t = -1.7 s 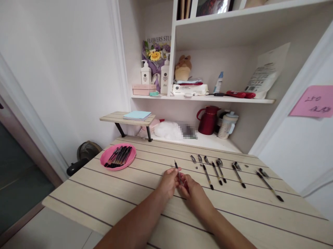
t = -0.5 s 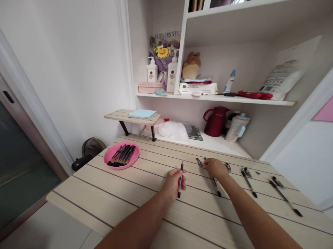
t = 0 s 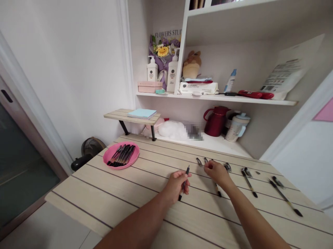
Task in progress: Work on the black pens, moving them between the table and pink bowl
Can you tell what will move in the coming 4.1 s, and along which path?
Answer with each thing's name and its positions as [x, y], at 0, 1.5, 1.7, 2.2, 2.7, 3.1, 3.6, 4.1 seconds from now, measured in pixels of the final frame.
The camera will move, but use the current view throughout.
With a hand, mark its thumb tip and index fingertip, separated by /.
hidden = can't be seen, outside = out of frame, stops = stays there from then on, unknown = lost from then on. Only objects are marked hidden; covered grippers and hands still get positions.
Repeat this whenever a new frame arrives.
black pen: [184, 183] [192, 189] [193, 188] stops
small silver pen tip: [204, 166] [201, 175] [202, 175] [202, 174] [202, 174] [202, 175] [201, 176] [200, 177]
left hand: [188, 175]/[191, 176] [198, 184]/[201, 187] [197, 184]/[201, 187] [197, 183]/[201, 186] [197, 184]/[201, 186] [197, 185]/[199, 192] [196, 184]/[200, 186] [197, 184]/[199, 188]
right hand: [205, 169]/[204, 170] [202, 173]/[202, 176] [202, 173]/[204, 178] [202, 173]/[198, 172] [202, 176]/[199, 172] [202, 177]/[199, 175] stops

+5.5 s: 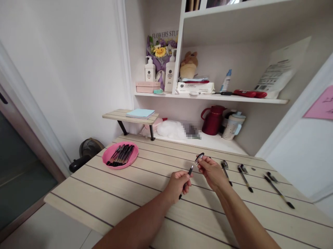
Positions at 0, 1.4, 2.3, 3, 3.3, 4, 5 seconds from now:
black pen: [186, 181] [190, 182] hidden [122, 154] hidden hidden hidden
black pen: [210, 170] [210, 170] [210, 170] [210, 170] [212, 171] [190, 183] [198, 187]
clear pen cap with black clip: [199, 158] [197, 171] hidden hidden hidden hidden hidden
right hand: [198, 159]/[199, 160] [192, 171]/[193, 173] [200, 190]/[200, 194] [213, 179]/[215, 179] [211, 177]/[211, 180] [205, 165]/[205, 165] [208, 170]/[208, 170]

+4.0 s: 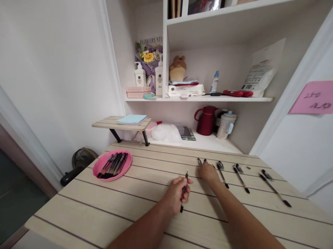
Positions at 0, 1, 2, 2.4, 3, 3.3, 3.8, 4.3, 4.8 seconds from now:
black pen: [184, 192] [191, 196] stops
small silver pen tip: hidden [201, 176] [198, 178] [198, 182] [199, 182] [199, 181] [197, 183] [196, 184] [198, 179]
left hand: [187, 178]/[191, 182] [196, 188]/[200, 193] [196, 189]/[200, 193] [197, 190]/[198, 199] [197, 190]/[199, 199] [197, 191]/[199, 199] [197, 190]/[198, 198] [197, 191]/[198, 200] [196, 189]/[199, 192]
right hand: [200, 168]/[201, 168] [202, 175]/[203, 174] [200, 180]/[196, 173] [197, 181]/[199, 185] [199, 181]/[197, 181] [198, 182]/[197, 180] [198, 182]/[199, 183] [197, 182]/[197, 181] [199, 179]/[195, 177]

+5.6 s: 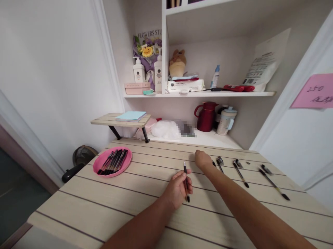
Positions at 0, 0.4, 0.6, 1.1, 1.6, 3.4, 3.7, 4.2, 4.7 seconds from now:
black pen: [186, 182] [189, 186] [192, 190] [194, 188] [195, 187] [114, 161] [116, 162] hidden hidden
black pen: [214, 164] [214, 164] [214, 164] [214, 164] [214, 164] [214, 164] [214, 164] [218, 167] [205, 185]
clear pen cap with black clip: [197, 159] [195, 160] [210, 163] [206, 168] [202, 174] [121, 155] hidden hidden hidden
small silver pen tip: [184, 163] [194, 167] [199, 171] hidden hidden hidden hidden hidden hidden
left hand: [186, 174]/[190, 172] [191, 179]/[196, 178] [195, 183]/[200, 185] [197, 185]/[201, 187] [196, 183]/[199, 187] [123, 159]/[123, 161] [166, 173]/[169, 170] [207, 204]/[211, 203] [194, 175]/[199, 179]
right hand: [197, 157]/[196, 155] [197, 164]/[197, 165] [208, 165]/[212, 168] [202, 171]/[206, 173] [198, 175]/[198, 174] [188, 186]/[191, 192] [216, 174]/[217, 176] [219, 172]/[218, 171] [202, 182]/[203, 189]

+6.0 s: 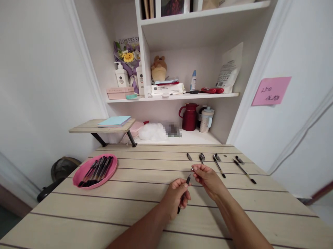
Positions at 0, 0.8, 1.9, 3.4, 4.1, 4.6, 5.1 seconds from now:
black pen: [184, 193] [184, 193] [185, 187] [183, 190] [183, 191] [179, 190] [176, 187]
small silver pen tip: [192, 169] [190, 174] [189, 173] [189, 174] [189, 176] [184, 171] [180, 169]
left hand: [188, 183]/[189, 185] [188, 183]/[190, 185] [187, 183]/[189, 185] [187, 183]/[189, 186] [187, 183]/[189, 186] [183, 180]/[185, 182] [180, 178]/[182, 179]
right hand: [193, 167]/[193, 169] [190, 172]/[190, 175] [191, 172]/[188, 173] [189, 174]/[189, 176] [188, 175]/[187, 176] [190, 161]/[188, 163] [184, 158]/[185, 160]

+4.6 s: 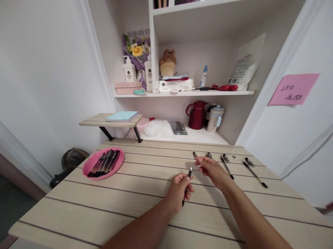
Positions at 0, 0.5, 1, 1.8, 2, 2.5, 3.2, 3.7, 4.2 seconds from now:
black pen: [187, 187] [183, 184] [186, 187] [187, 187] [187, 185] [158, 164] [108, 163] stops
clear pen cap with black clip: [195, 155] [193, 154] [193, 162] [192, 171] [192, 171] [162, 151] [116, 155] stops
left hand: [190, 177]/[192, 179] [186, 175]/[188, 176] [189, 178]/[191, 179] [192, 184]/[190, 175] [192, 184]/[190, 176] [160, 161]/[159, 160] [115, 159]/[115, 161] [139, 160]/[140, 160] [198, 181]/[196, 179]
right hand: [197, 159]/[195, 161] [190, 156]/[192, 158] [194, 162]/[195, 164] [190, 172]/[196, 177] [190, 172]/[195, 177] [190, 194]/[196, 200] [189, 197]/[193, 204] [191, 191]/[194, 198] [210, 168]/[213, 170]

